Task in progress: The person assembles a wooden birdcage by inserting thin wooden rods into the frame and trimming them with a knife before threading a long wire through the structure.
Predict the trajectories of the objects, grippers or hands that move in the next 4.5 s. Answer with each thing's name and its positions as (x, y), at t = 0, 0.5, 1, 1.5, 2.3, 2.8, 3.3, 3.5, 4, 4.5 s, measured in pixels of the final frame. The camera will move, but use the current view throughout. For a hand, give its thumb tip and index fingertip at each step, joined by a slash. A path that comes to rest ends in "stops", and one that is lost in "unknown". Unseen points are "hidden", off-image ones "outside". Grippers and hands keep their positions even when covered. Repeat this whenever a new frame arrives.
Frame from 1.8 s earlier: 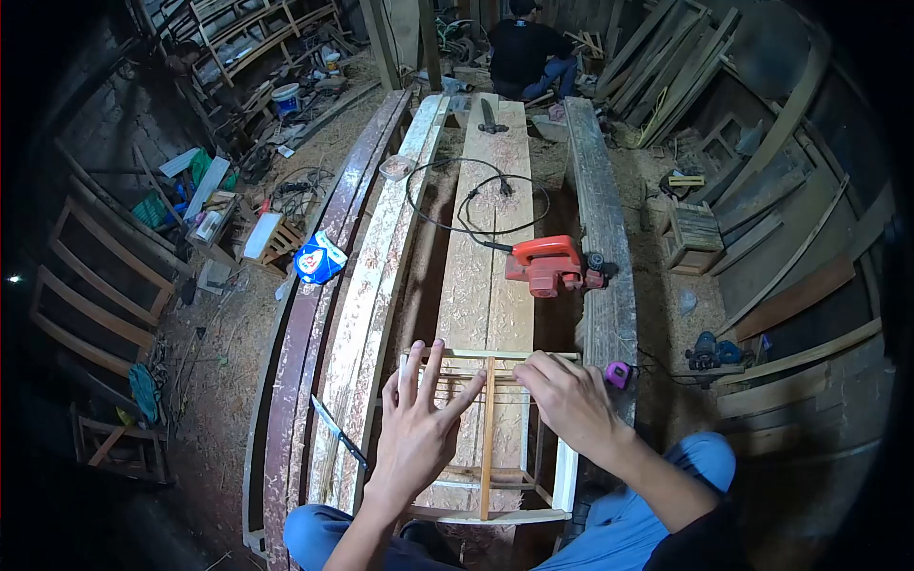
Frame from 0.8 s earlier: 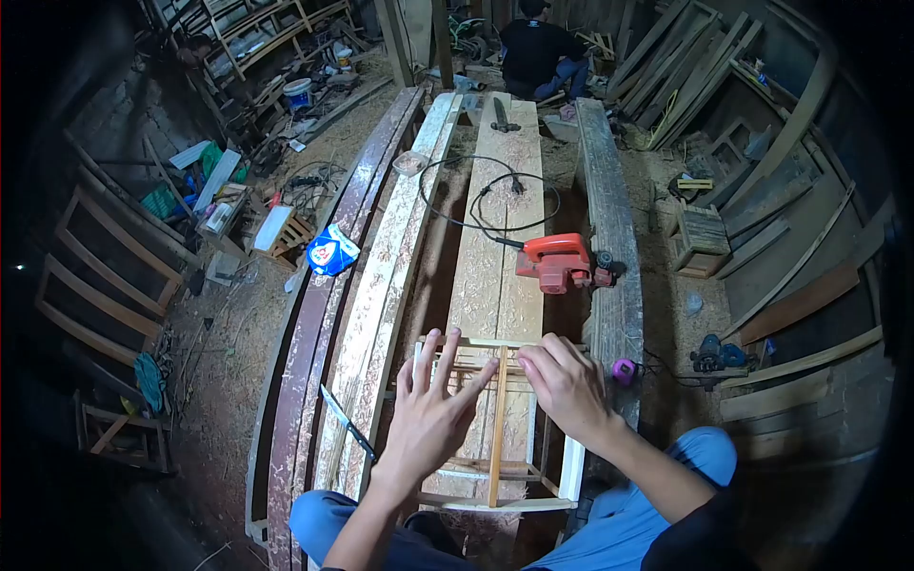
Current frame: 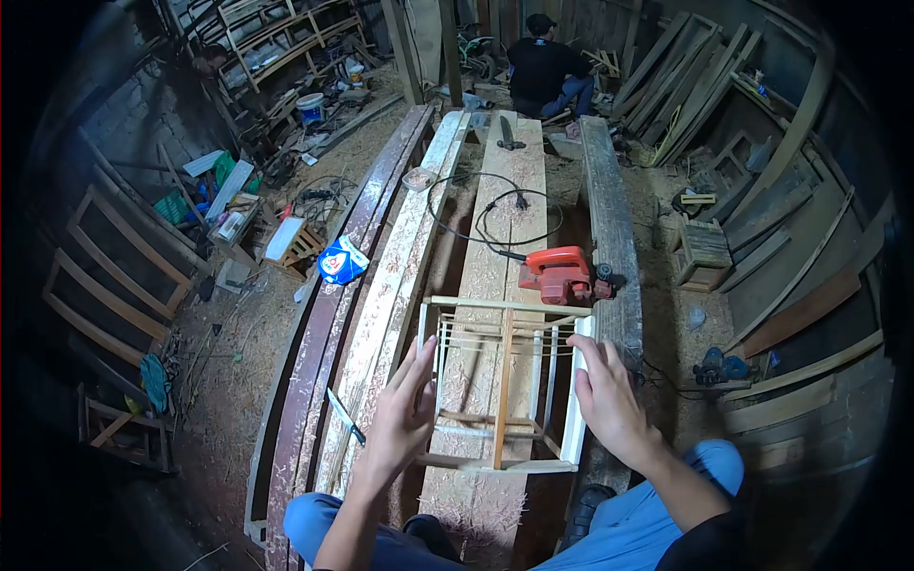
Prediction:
wooden birdcage frame: (503, 385) (505, 381) (496, 366) stops
left hand: (427, 385)/(430, 334) (434, 364)/(437, 321) (448, 358)/(433, 311) (452, 357)/(441, 314) (452, 357)/(434, 312) (458, 361)/(444, 321) (435, 371)/(417, 334) (426, 375)/(417, 348) (425, 370)/(417, 347) (384, 433)/(371, 410)
right hand: (583, 372)/(573, 336) (584, 359)/(580, 329) (569, 353)/(565, 327) (577, 360)/(570, 330) (571, 366)/(567, 340) (566, 374)/(571, 342) (571, 369)/(586, 333) (574, 374)/(588, 340) (571, 377)/(582, 346) (488, 410)/(473, 375)

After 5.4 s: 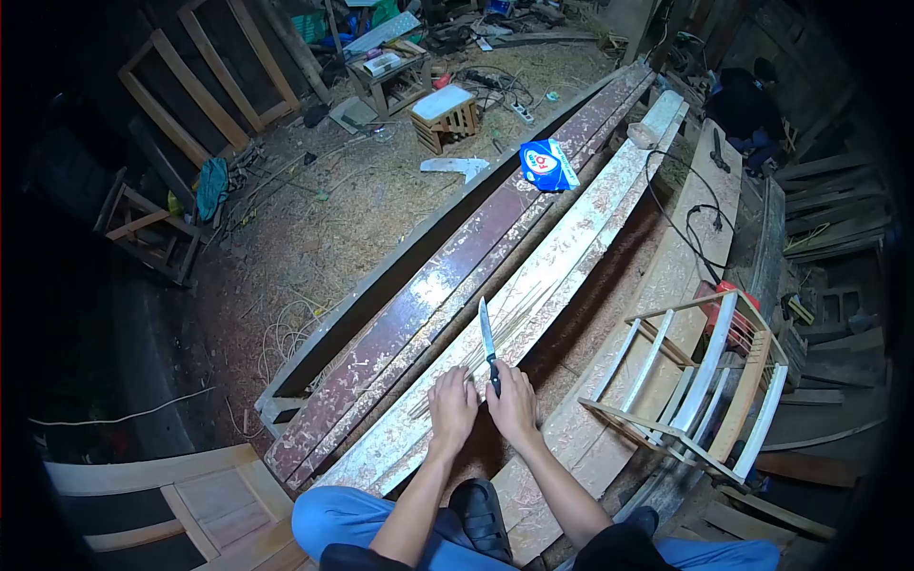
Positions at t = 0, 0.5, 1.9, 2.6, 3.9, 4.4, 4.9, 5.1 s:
black-handled knife: (490, 348) (489, 344) (496, 333) (518, 344) (850, 426) (832, 410) (832, 424) (818, 428)
long thin wooden rod: hidden hidden (476, 322) (477, 316) (830, 443) (832, 434) (818, 461) (811, 469)
left hand: (469, 380)/(465, 366) (465, 370)/(466, 356) (471, 360)/(470, 360) (477, 364)/(474, 359) (780, 456)/(786, 435) (835, 434)/(830, 420) (833, 440)/(823, 436) (813, 436)/(809, 434)
right hand: (491, 382)/(497, 359) (492, 380)/(504, 350) (485, 370)/(497, 350) (498, 361)/(497, 361) (842, 433)/(832, 441) (826, 433)/(815, 448) (819, 460)/(819, 453) (806, 463)/(809, 454)

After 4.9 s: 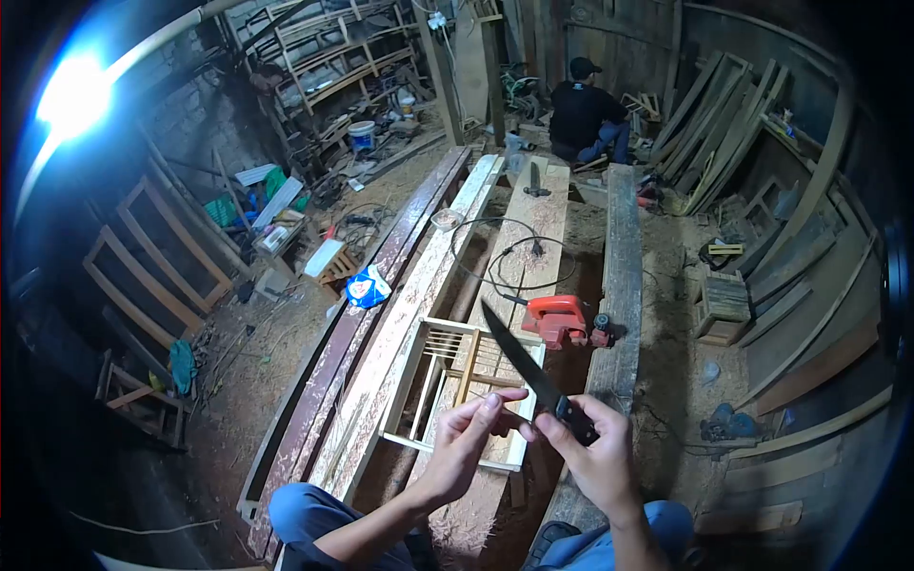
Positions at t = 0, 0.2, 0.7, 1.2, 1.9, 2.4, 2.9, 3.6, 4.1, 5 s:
black-handled knife: (537, 377) (521, 389) (491, 376) (535, 374) (535, 382) (534, 380) (533, 381) (531, 383) (531, 378) (511, 371)
long thin wooden rod: (531, 424) (560, 436) (552, 427) (589, 423) (592, 424) (591, 423) (589, 425) (587, 424) (583, 417) (576, 409)
left hand: (491, 396)/(524, 395) (463, 401)/(499, 401) (423, 393)/(439, 397) (470, 401)/(454, 365) (464, 402)/(462, 366) (465, 403)/(462, 368) (464, 403)/(460, 368) (465, 403)/(461, 369) (464, 407)/(459, 372) (461, 413)/(459, 378)
right hand: (540, 422)/(549, 414) (528, 431)/(540, 420) (506, 415)/(521, 401) (549, 406)/(564, 393) (553, 407)/(572, 390) (552, 406)/(572, 383) (551, 408)/(572, 384) (551, 409)/(571, 384) (551, 403)/(569, 383) (533, 392)/(550, 375)

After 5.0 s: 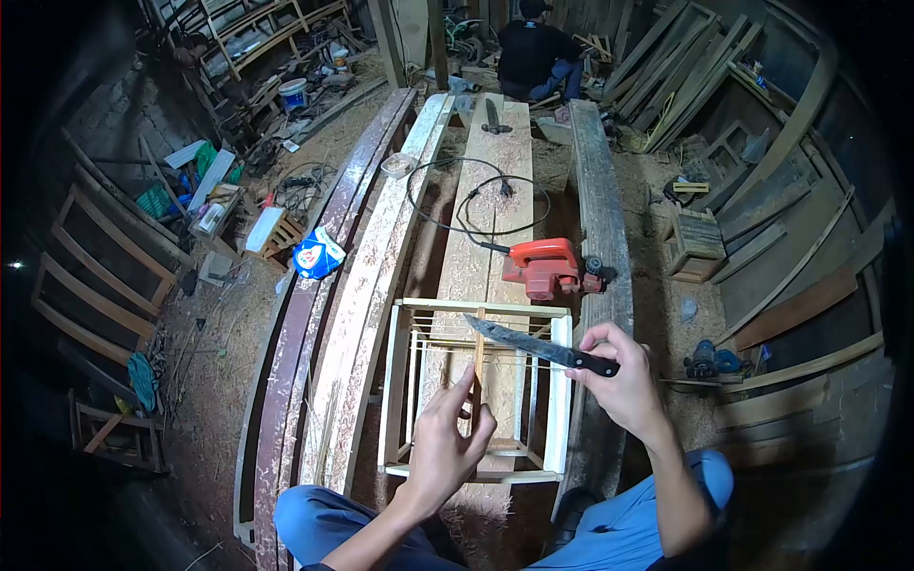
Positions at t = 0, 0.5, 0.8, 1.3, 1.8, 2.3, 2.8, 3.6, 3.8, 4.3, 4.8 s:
black-handled knife: (543, 347) (518, 356) (501, 358) (509, 342) (502, 373) (502, 416) stops
long thin wooden rod: (600, 373) (594, 361) (597, 369) (566, 353) (559, 354) stops
left hand: (481, 408)/(469, 363) (502, 421)/(495, 370) (500, 413)/(491, 364) (491, 398)/(470, 349) (451, 388)/(447, 385) (437, 384)/(423, 348) (403, 360)/(383, 317) (400, 362)/(391, 323) (400, 366)/(392, 327) (405, 364)/(397, 323) (407, 368)/(399, 324)
right hand: (568, 368)/(588, 345) (550, 372)/(567, 342) (535, 377)/(547, 344) (539, 369)/(543, 340) (539, 392)/(539, 370) (534, 426)/(529, 403) (468, 373)/(469, 352) (451, 351)/(446, 341) (449, 353)/(449, 349) (434, 352)/(432, 348) (438, 352)/(431, 347)

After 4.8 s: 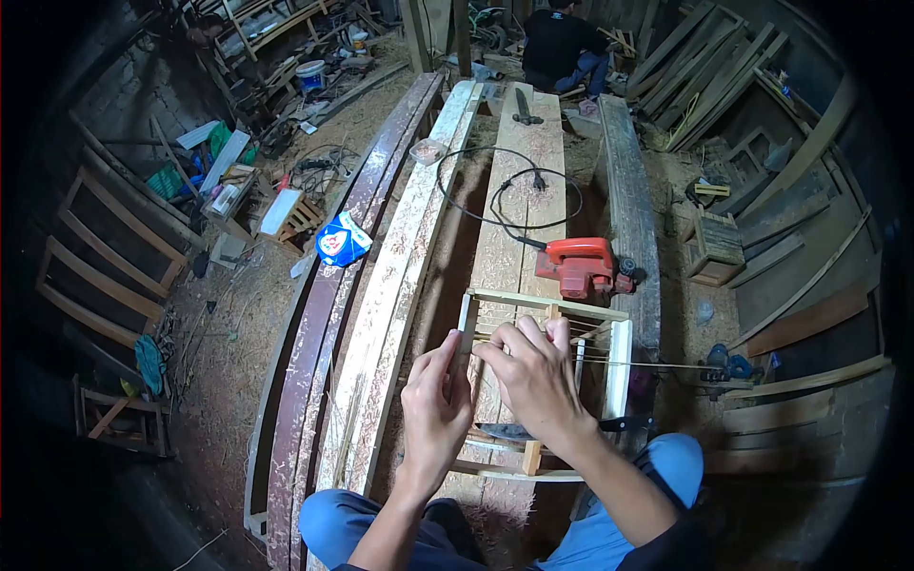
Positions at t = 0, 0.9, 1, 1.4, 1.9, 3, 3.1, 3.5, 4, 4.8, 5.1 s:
left hand: (461, 373)/(456, 328) (469, 351)/(464, 339) (463, 359)/(461, 340) (465, 347)/(464, 340) (462, 350)/(459, 343) (466, 358)/(460, 348) (467, 357)/(460, 347) (469, 363)/(463, 353) (468, 366)/(453, 329) (460, 374)/(450, 336) (460, 374)/(450, 337)

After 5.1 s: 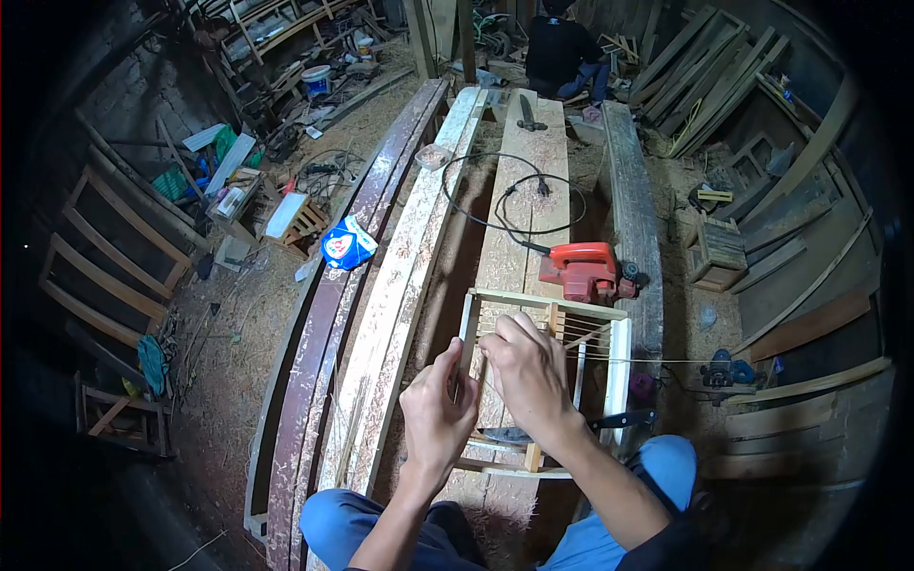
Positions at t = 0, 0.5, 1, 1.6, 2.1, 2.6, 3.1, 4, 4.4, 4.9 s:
left hand: (464, 373)/(455, 337) (461, 374)/(471, 328) (511, 365)/(518, 342) (529, 360)/(528, 347) (499, 357)/(495, 322) (470, 359)/(470, 344) (469, 367)/(478, 345) (468, 366)/(470, 343) stops
right hand: (495, 354)/(490, 350) (540, 343)/(542, 327) (579, 361)/(581, 349) (574, 358)/(578, 352) (570, 360)/(576, 352) (569, 358)/(574, 352) (570, 356)/(571, 348) (505, 350)/(503, 349) (493, 346)/(494, 342) (496, 352)/(497, 349)

